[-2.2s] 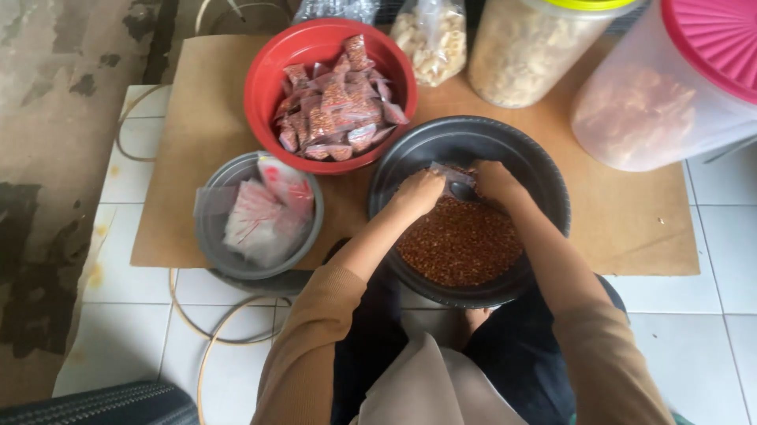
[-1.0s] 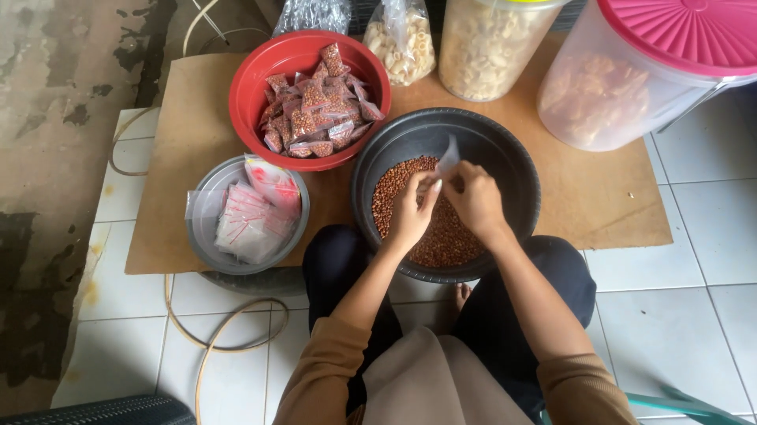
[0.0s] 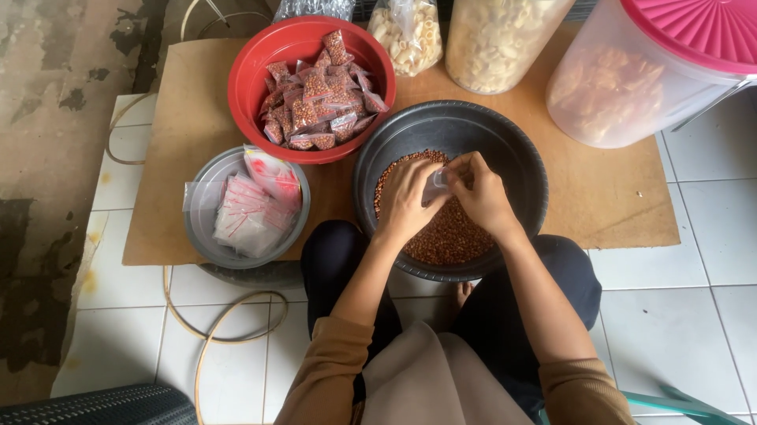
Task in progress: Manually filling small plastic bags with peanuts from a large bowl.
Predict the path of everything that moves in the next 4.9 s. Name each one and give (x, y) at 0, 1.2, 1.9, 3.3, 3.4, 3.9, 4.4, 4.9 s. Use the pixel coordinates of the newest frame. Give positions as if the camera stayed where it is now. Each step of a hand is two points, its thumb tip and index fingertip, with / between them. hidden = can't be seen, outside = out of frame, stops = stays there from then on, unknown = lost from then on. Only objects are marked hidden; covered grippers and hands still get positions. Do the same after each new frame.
small clear zip bag: (438, 182) (379, 163) (400, 165) (436, 187) (436, 188) (434, 184) (434, 165) (413, 168)
metal spoon: hidden (420, 173) (445, 192) (445, 148) (445, 149) (442, 150) (467, 196) (443, 214)
left hand: (446, 194)/(440, 162) (380, 151)/(367, 126) (384, 151)/(394, 133) (430, 167)/(447, 162) (426, 171)/(440, 165) (424, 166)/(445, 164) (433, 170)/(435, 147) (401, 161)/(416, 143)
right hand: (451, 181)/(452, 168) (438, 183)/(438, 179) (473, 187)/(465, 189) (474, 153)/(466, 151) (474, 154)/(468, 154) (471, 156)/(468, 156) (500, 195)/(496, 193) (460, 227)/(449, 215)

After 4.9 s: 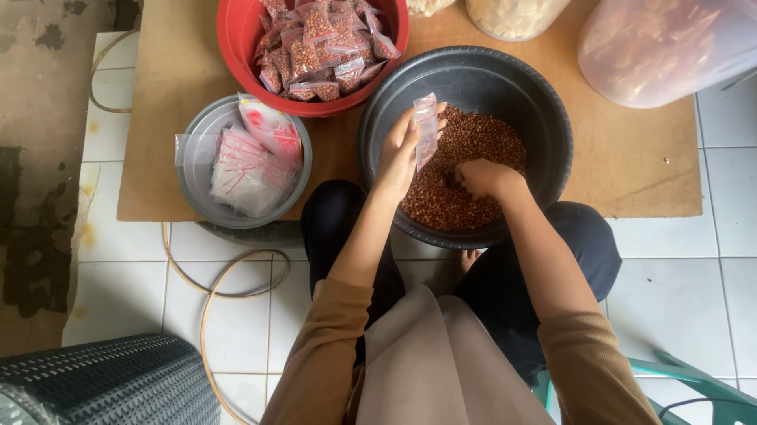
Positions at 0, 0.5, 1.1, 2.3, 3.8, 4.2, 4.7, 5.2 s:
small clear zip bag: (426, 130) (423, 129) (451, 146) (443, 130) (413, 132) (442, 142) (447, 148) (447, 149)
metal spoon: (454, 179) (463, 141) (471, 107) (477, 155) (465, 141) (478, 110) (468, 113) (462, 111)
left hand: (414, 121)/(430, 100) (405, 117)/(431, 102) (442, 130)/(461, 126) (461, 143)/(446, 108) (388, 114)/(415, 96) (433, 121)/(452, 118) (445, 127)/(456, 125) (443, 129)/(455, 127)
right hand: (472, 194)/(461, 181) (490, 146)/(477, 146) (498, 109)/(498, 115) (503, 149)/(510, 153) (486, 138)/(487, 143) (503, 113)/(502, 118) (490, 118)/(491, 118) (484, 120)/(486, 118)

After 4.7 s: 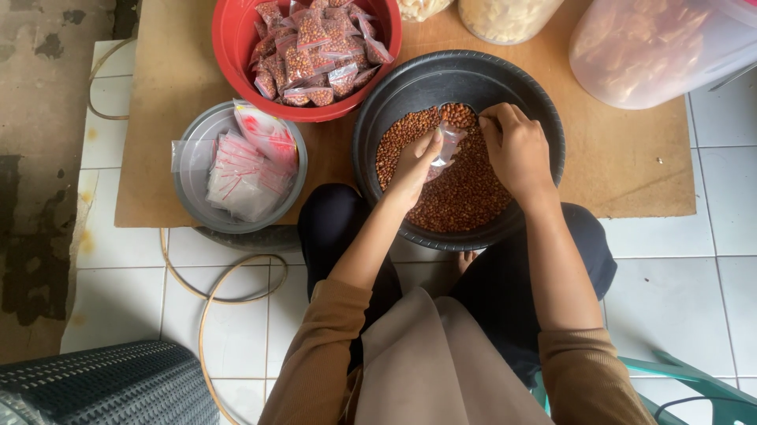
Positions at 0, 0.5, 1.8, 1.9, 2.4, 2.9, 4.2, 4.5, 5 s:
small clear zip bag: (444, 150) (444, 151) (401, 131) (400, 131) (413, 135) (444, 148) (423, 134) (411, 136) (410, 139)
metal spoon: (464, 116) (457, 114) (422, 185) (424, 184) (462, 130) (466, 108) (450, 146) (429, 166) (435, 202)
left hand: (441, 130)/(453, 127) (440, 131)/(451, 130) (362, 118)/(403, 94) (362, 120)/(410, 99) (388, 116)/(423, 109) (434, 127)/(454, 140) (413, 124)/(431, 110) (381, 114)/(426, 105) (375, 116)/(434, 114)
right hand: (485, 120)/(486, 120) (479, 122)/(481, 120) (434, 188)/(425, 187) (436, 189)/(432, 188) (485, 132)/(478, 133) (490, 111)/(485, 111) (456, 147)/(468, 144) (426, 172)/(433, 170) (436, 194)/(447, 199)

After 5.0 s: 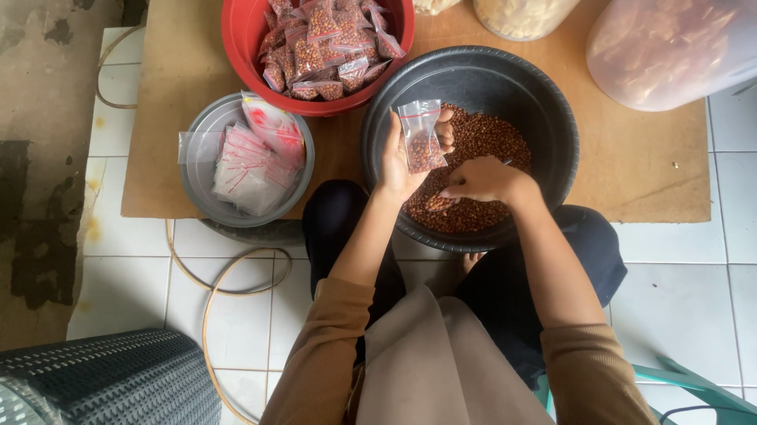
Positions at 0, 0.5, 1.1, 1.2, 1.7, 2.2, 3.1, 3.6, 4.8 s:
small clear zip bag: (422, 136) (452, 155) (455, 170) (456, 170) (420, 140) (415, 135) (452, 156) (454, 158) (432, 145)
metal spoon: (445, 201) (510, 139) (477, 146) (475, 143) (479, 160) (436, 180) (483, 145) (474, 144) (450, 184)
left hand: (387, 111)/(447, 110) (445, 127)/(470, 154) (463, 141)/(482, 163) (464, 144)/(483, 160) (452, 137)/(441, 134) (447, 125)/(433, 130) (464, 161)/(450, 151) (465, 158)/(448, 156) (456, 136)/(438, 138)
right hand: (446, 192)/(457, 198) (517, 131)/(527, 143) (473, 153)/(484, 147) (476, 147)/(484, 138) (490, 156)/(492, 159) (441, 179)/(438, 177) (487, 136)/(495, 140) (488, 131)/(493, 134) (454, 174)/(450, 174)

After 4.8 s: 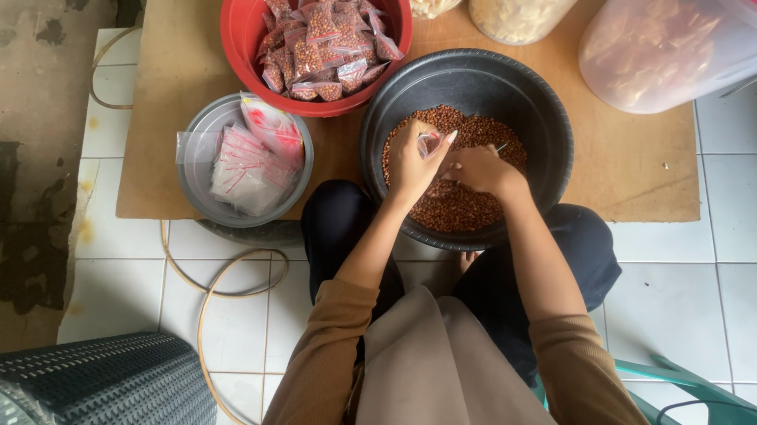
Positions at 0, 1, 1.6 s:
small clear zip bag: (428, 145) (447, 162) (430, 143)
metal spoon: (445, 184) (471, 145) (485, 150)
left hand: (452, 136)/(434, 138) (449, 166)/(444, 155) (452, 136)/(445, 136)
right hand: (449, 174)/(445, 175) (478, 135)/(484, 139) (498, 123)/(501, 124)

